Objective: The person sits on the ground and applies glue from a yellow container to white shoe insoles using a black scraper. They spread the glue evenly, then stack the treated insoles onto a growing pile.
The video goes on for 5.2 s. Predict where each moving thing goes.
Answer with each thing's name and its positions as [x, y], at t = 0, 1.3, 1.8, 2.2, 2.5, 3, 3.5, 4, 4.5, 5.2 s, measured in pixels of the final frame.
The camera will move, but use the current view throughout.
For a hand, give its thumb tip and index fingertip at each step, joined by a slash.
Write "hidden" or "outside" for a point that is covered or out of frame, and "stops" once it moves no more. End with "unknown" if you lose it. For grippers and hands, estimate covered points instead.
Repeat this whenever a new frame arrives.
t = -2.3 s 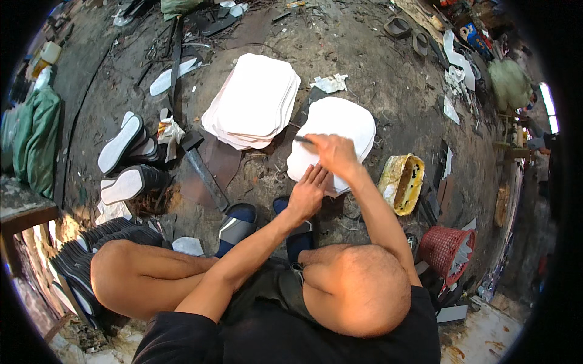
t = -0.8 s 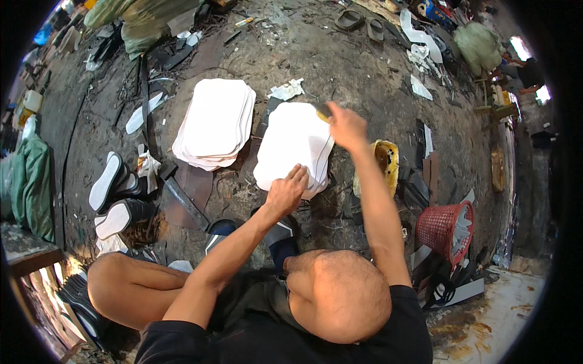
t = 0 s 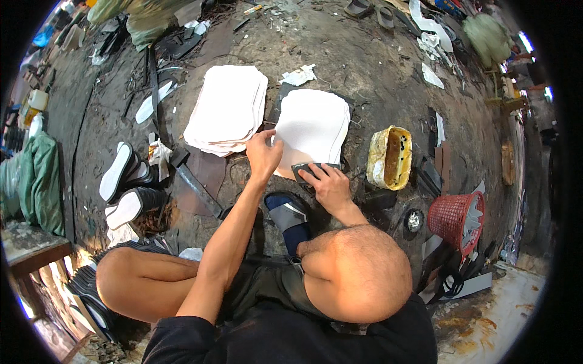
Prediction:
black scraper: [310, 172] [419, 126] [425, 155] [422, 182] [369, 104] [323, 93] [302, 85] [291, 166] [303, 125] [345, 141]
white insole sheet: [310, 132] [222, 103] stops
left hand: [277, 142]/[273, 132] [283, 169]/[285, 173] [286, 155]/[298, 162] [305, 172]/[305, 160] [292, 177]/[298, 160] [300, 181]/[305, 163] [303, 176]/[307, 155] [322, 219]/[328, 210] [314, 184]/[322, 170] [311, 182]/[324, 170]
right hand: [316, 180]/[302, 171] [413, 136]/[422, 124] [419, 159]/[426, 151] [432, 189]/[432, 176] [369, 104]/[378, 89] [322, 103]/[327, 91] [302, 103]/[294, 94] [280, 180]/[269, 172] [323, 116]/[309, 112] [352, 142]/[349, 129]

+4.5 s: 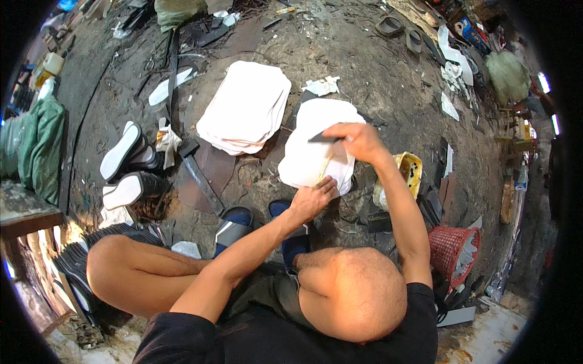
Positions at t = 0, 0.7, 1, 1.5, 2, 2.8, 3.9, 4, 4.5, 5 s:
black scraper: [325, 138] [362, 161] [326, 137] [319, 181] [336, 199] [349, 127] [306, 172] [295, 182] [341, 104] [354, 156]
white insole sheet: [318, 147] [318, 147] [318, 147] [327, 144] [292, 81] [247, 101] stops
left hand: [323, 198]/[333, 185] [321, 196]/[336, 185] [324, 193]/[337, 180] [292, 166]/[288, 156] [256, 114]/[242, 102] [306, 198]/[320, 187] [326, 235]/[331, 230] [327, 233]/[333, 228] [323, 194]/[334, 183] [320, 190]/[333, 182]
right hand: [346, 133]/[333, 126] [369, 163]/[368, 150] [341, 140]/[330, 127] [328, 189]/[317, 177] [349, 212]/[340, 196] [349, 135]/[358, 124] [299, 184]/[289, 174] [294, 190]/[287, 177] [349, 116]/[337, 113] [362, 164]/[361, 151]

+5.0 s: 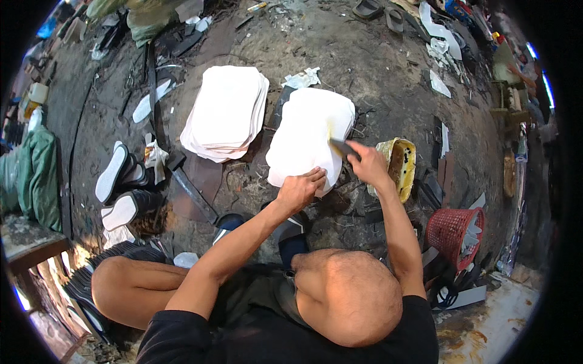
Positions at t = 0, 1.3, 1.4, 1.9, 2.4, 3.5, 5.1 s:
black scraper: [343, 148] [309, 193] [347, 174] [406, 171] [411, 167] [317, 128] [419, 165]
white insole sheet: [309, 137] [309, 137] [317, 141] [323, 136] [239, 86] [233, 119] [233, 119]
white insole sheet: hidden hidden hidden hidden [311, 140] [311, 140] [293, 60]
left hand: [311, 187]/[324, 178] [273, 164]/[274, 150] [287, 168]/[291, 148] [316, 135]/[317, 131] [228, 94]/[228, 90] [307, 189]/[314, 171] [262, 61]/[261, 55]
right hand: [353, 156]/[350, 143] [330, 197]/[319, 184] [354, 193]/[353, 175] [408, 175]/[413, 162] [411, 173]/[416, 160] [333, 129]/[321, 120] [421, 172]/[426, 158]

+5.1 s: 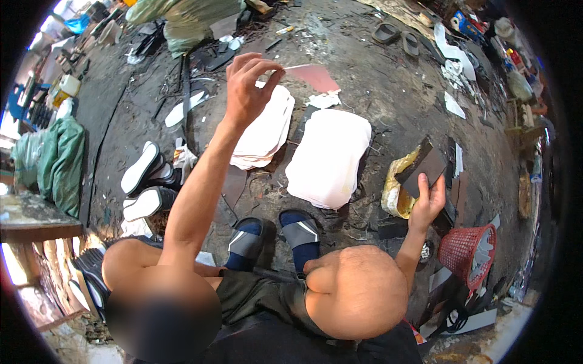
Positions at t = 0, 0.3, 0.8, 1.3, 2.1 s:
black scraper: [423, 168] [394, 135] [246, 133] [224, 154] [373, 112]
white insole sheet: [308, 76] [245, 114] stops
left hand: [280, 74]/[280, 69] [243, 149]/[244, 145] [327, 210]/[331, 191] [325, 209]/[326, 190] [320, 195]/[328, 177]
right hand: [425, 174]/[429, 162] [395, 141]/[400, 128] [262, 138]/[252, 133] [228, 171]/[216, 172] [374, 111]/[377, 103]

